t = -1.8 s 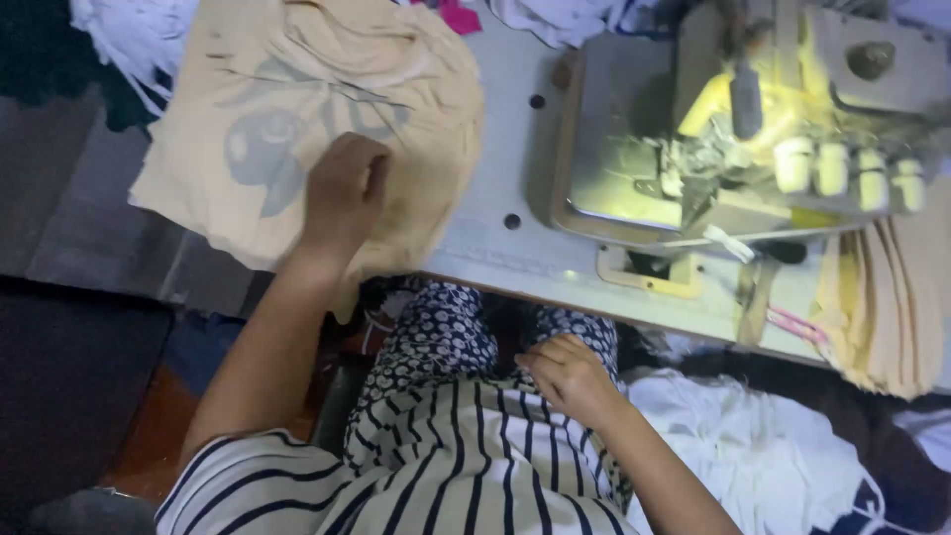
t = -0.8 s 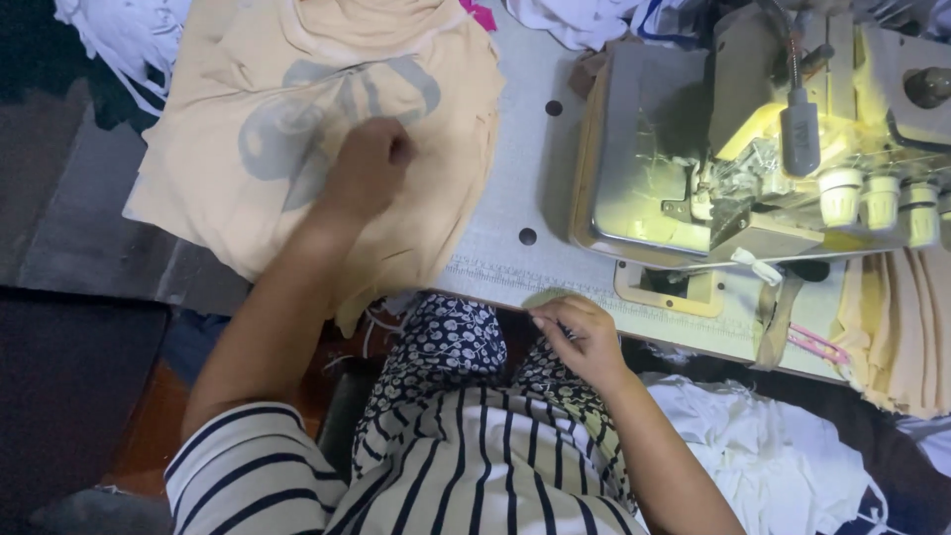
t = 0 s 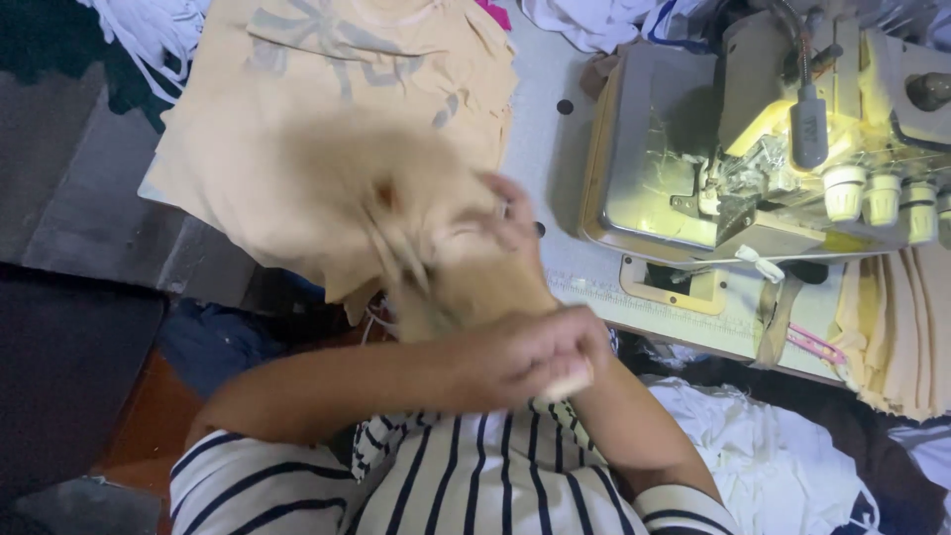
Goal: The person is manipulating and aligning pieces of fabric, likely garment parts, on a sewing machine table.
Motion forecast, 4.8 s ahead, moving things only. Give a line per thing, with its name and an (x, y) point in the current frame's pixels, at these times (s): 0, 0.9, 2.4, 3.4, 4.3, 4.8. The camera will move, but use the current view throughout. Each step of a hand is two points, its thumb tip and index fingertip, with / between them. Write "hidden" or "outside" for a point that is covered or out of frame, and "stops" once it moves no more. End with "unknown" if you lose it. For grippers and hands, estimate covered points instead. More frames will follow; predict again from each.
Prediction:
peach shirt body with bow print: (438, 238) (730, 337) (628, 236) (537, 182) stops
peach sleeve piece: hidden hidden hidden (751, 370) (630, 258) (619, 254)
left hand: (579, 364)/(599, 362) (652, 385)/(676, 315) (667, 110)/(670, 114) (775, 348)/(769, 349) (710, 157)/(715, 129) (665, 168)/(666, 151)
right hand: (477, 224)/(486, 179) (750, 323)/(784, 382) (685, 363)/(675, 357) (714, 417)/(709, 423) (658, 301)/(652, 305) (637, 315)/(635, 327)

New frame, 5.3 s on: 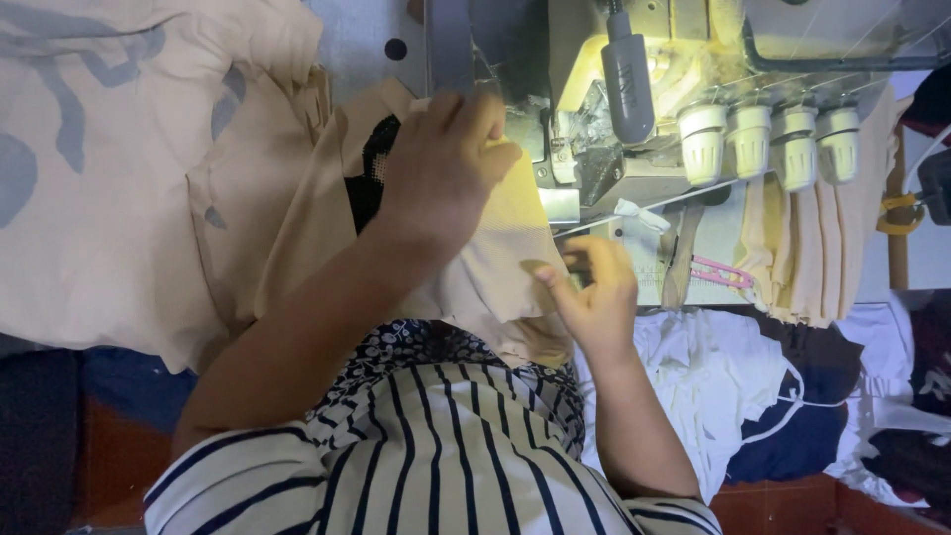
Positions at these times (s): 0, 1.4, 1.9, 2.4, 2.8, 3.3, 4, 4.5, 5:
peach shirt body with bow print: (334, 201) (381, 188) (376, 196) (343, 194) (320, 145) (392, 160) (416, 187) (409, 188) (348, 204)
peach sleeve piece: (498, 245) (513, 232) (515, 228) (498, 224) (464, 229) (495, 198) (522, 199) (508, 158) (502, 164)
left hand: (500, 150)/(481, 147) (558, 264)/(563, 187) (543, 231)/(550, 172) (482, 210)/(482, 138) (273, 58)/(185, 25) (471, 255)/(490, 249) (535, 299)/(532, 319) (530, 249)/(539, 275) (218, 145)/(215, 151)
right hand: (538, 271)/(564, 251) (559, 305)/(572, 336) (558, 294)/(570, 326) (558, 314)/(565, 335) (485, 346)/(485, 334) (522, 355)/(519, 349) (543, 321)/(545, 336) (557, 268)/(549, 277) (524, 345)/(520, 343)

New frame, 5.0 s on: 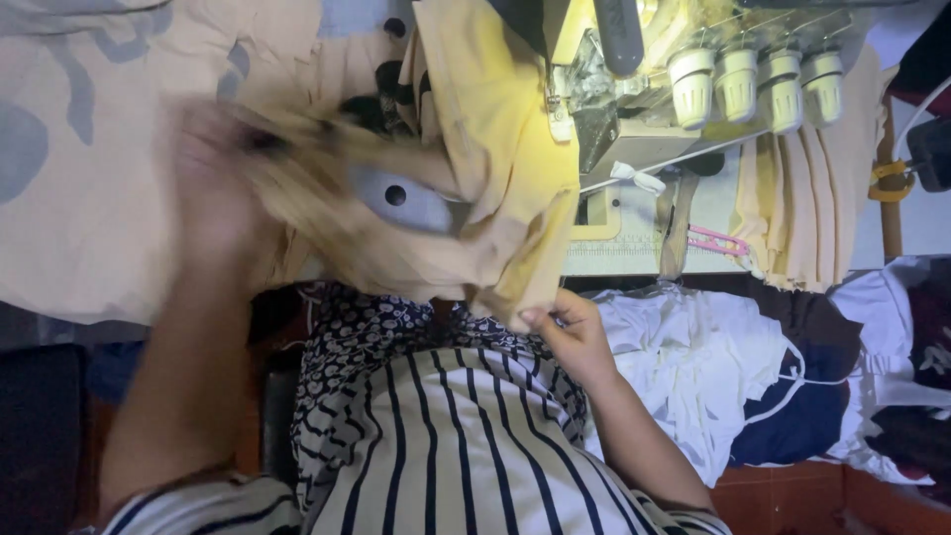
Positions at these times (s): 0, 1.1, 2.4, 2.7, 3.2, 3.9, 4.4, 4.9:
peach shirt body with bow print: (349, 171) (368, 176) (341, 184) (344, 185) (349, 193) (348, 184) (343, 163) (339, 145)
peach sleeve piece: (498, 134) (501, 149) (489, 137) (493, 143) (493, 154) (497, 142) (498, 115) (484, 74)
left hand: (221, 111)/(219, 116) (552, 273)/(528, 278) (483, 261)/(506, 259) (501, 269)/(513, 257) (513, 307)/(524, 315) (503, 311)/(510, 313) (478, 214)/(490, 180) (512, 191)/(544, 163)
right hand: (524, 311)/(520, 310) (530, 297)/(535, 312) (509, 283)/(511, 282) (516, 282)/(517, 289) (517, 326)/(516, 326) (530, 321)/(521, 310) (550, 276)/(535, 273) (566, 186)/(559, 177)

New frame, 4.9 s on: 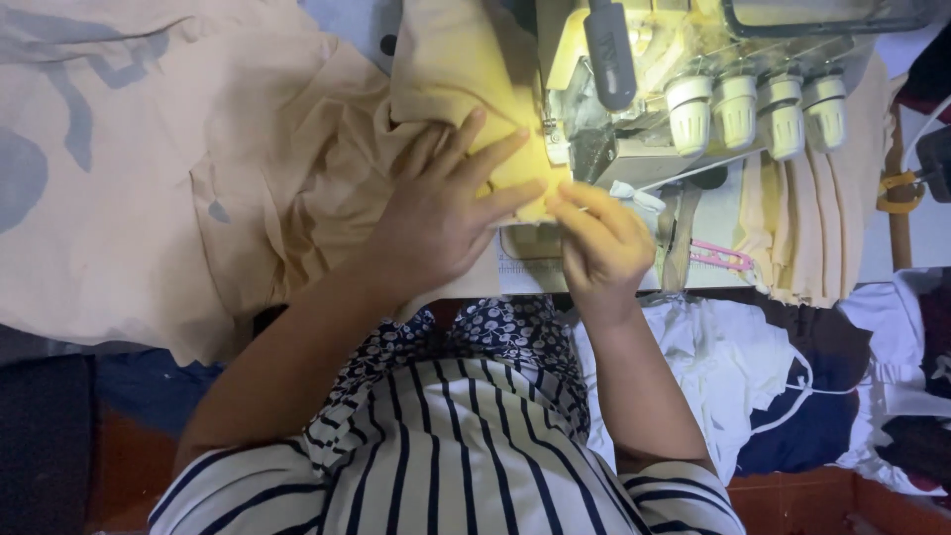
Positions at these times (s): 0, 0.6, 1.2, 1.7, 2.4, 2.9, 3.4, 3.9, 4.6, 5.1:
peach shirt body with bow print: (334, 171) (376, 218) (411, 244) (290, 392) (443, 237) (470, 229) (487, 208) (459, 198) stops
peach sleeve piece: (475, 104) (522, 253) (518, 280) hidden hidden hidden hidden hidden hidden hidden
peach sleeve piece: hidden hidden hidden hidden hidden hidden (841, 165) (624, 290) (503, 319) (473, 231)
left hand: (505, 218)/(537, 190) (515, 318)/(520, 306) (410, 289)/(399, 278) (273, 340)/(277, 328) (496, 184)/(505, 144) (499, 147)/(515, 102) (394, 188)/(402, 176) (663, 295)/(663, 282) (451, 261)/(454, 237) (477, 125)/(468, 94)
right hand: (559, 213)/(551, 204) (510, 276)/(516, 239) (570, 271)/(552, 258) (370, 322)/(366, 313) (538, 303)/(547, 267) (603, 239)/(598, 239) (888, 209)/(899, 224) (591, 399)/(606, 388) (567, 367)/(565, 376) (514, 291)/(521, 306)

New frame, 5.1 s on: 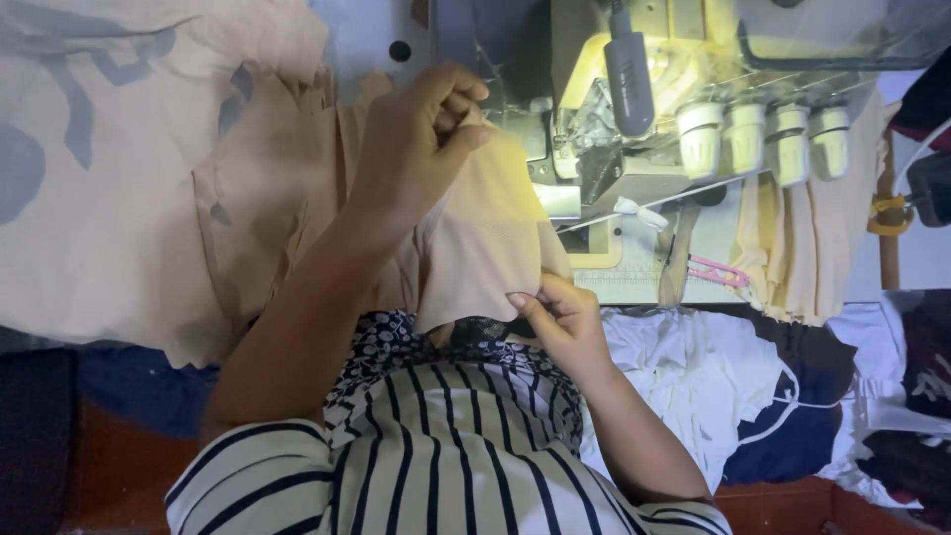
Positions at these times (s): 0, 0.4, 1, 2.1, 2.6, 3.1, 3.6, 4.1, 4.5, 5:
peach shirt body with bow print: (357, 193) (357, 193) (373, 190) (375, 196) (333, 210) (334, 215) (358, 212) (369, 197) (368, 200) (357, 186)
peach sleeve piece: (478, 238) (481, 237) (486, 210) (511, 218) (495, 215) (502, 207) (517, 210) (523, 184) (512, 155) (504, 160)
left hand: (487, 134)/(480, 104) (486, 135)/(486, 111) (562, 266)/(544, 188) (516, 227)/(511, 153) (350, 221)/(349, 203) (477, 263)/(492, 252) (525, 311)/(525, 322) (551, 286)/(542, 300) (550, 248)/(547, 262) (277, 233)/(265, 216)
right hand: (515, 298)/(522, 313) (509, 301)/(515, 311) (547, 321)/(552, 333) (553, 311)/(553, 324) (513, 314)/(514, 303) (523, 331)/(523, 335) (542, 336)/(542, 354) (550, 288)/(546, 308) (555, 258)/(545, 271) (544, 335)/(541, 333)

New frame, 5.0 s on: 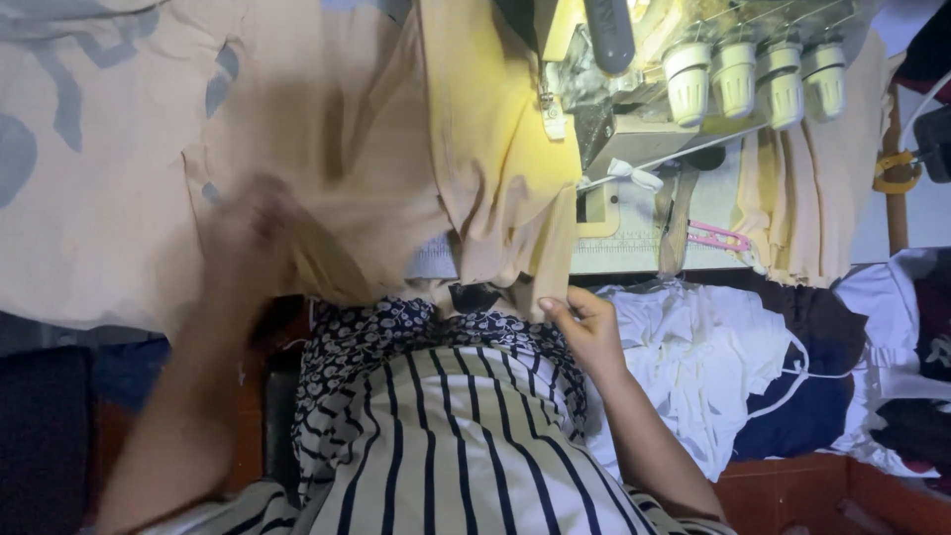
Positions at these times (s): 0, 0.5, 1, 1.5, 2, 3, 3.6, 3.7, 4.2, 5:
peach shirt body with bow print: (349, 163) (313, 189) (325, 196) (340, 196) (346, 204) (349, 212) (349, 211) (356, 207) (360, 173) (333, 163)
peach sleeve piece: (498, 134) (482, 134) (493, 153) (491, 141) (489, 135) (497, 169) (496, 166) (497, 161) (490, 138) (459, 48)
left hand: (272, 213)/(260, 196) (476, 208)/(476, 197) (499, 238)/(508, 255) (526, 236)/(532, 258) (521, 244)/(536, 247) (514, 317)/(520, 316) (510, 326)/(521, 326) (512, 332)/(521, 331) (399, 224)/(371, 190) (484, 131)/(523, 104)
right hand: (544, 310)/(541, 308) (515, 286)/(519, 284) (545, 284)/(541, 295) (553, 254)/(544, 266) (536, 251)/(527, 256) (512, 328)/(518, 331) (523, 337)/(513, 310) (525, 332)/(523, 305) (537, 304)/(519, 296) (558, 185)/(569, 159)

